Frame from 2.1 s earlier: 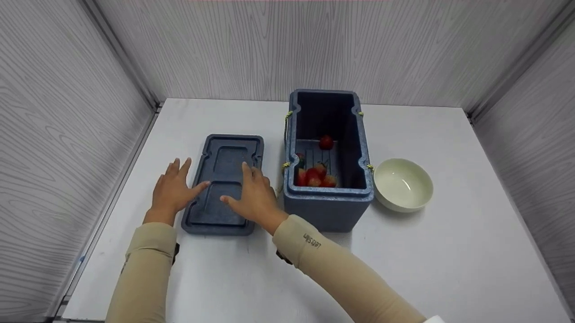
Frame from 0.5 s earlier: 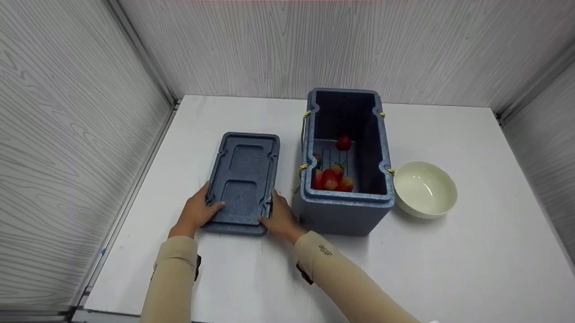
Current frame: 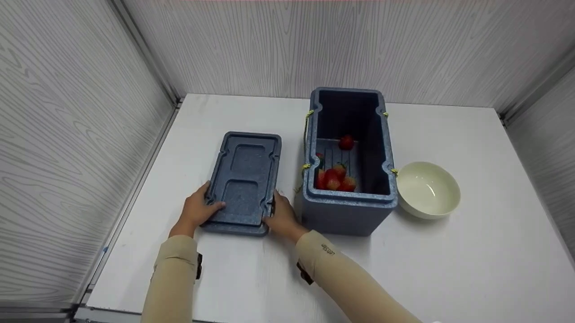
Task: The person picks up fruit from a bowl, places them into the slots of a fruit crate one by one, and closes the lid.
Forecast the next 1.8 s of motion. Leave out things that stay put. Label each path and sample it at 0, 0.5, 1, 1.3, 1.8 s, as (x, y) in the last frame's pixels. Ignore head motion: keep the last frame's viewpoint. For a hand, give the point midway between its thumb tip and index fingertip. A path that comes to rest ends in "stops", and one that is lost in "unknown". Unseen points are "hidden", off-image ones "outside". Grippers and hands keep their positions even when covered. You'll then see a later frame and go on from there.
blue foam crate lid: (244, 181) (233, 171) (223, 148) (220, 130) hidden
left hand: (212, 187) (201, 179) unknown
right hand: (265, 198) (257, 188) (251, 168) (252, 152) unknown

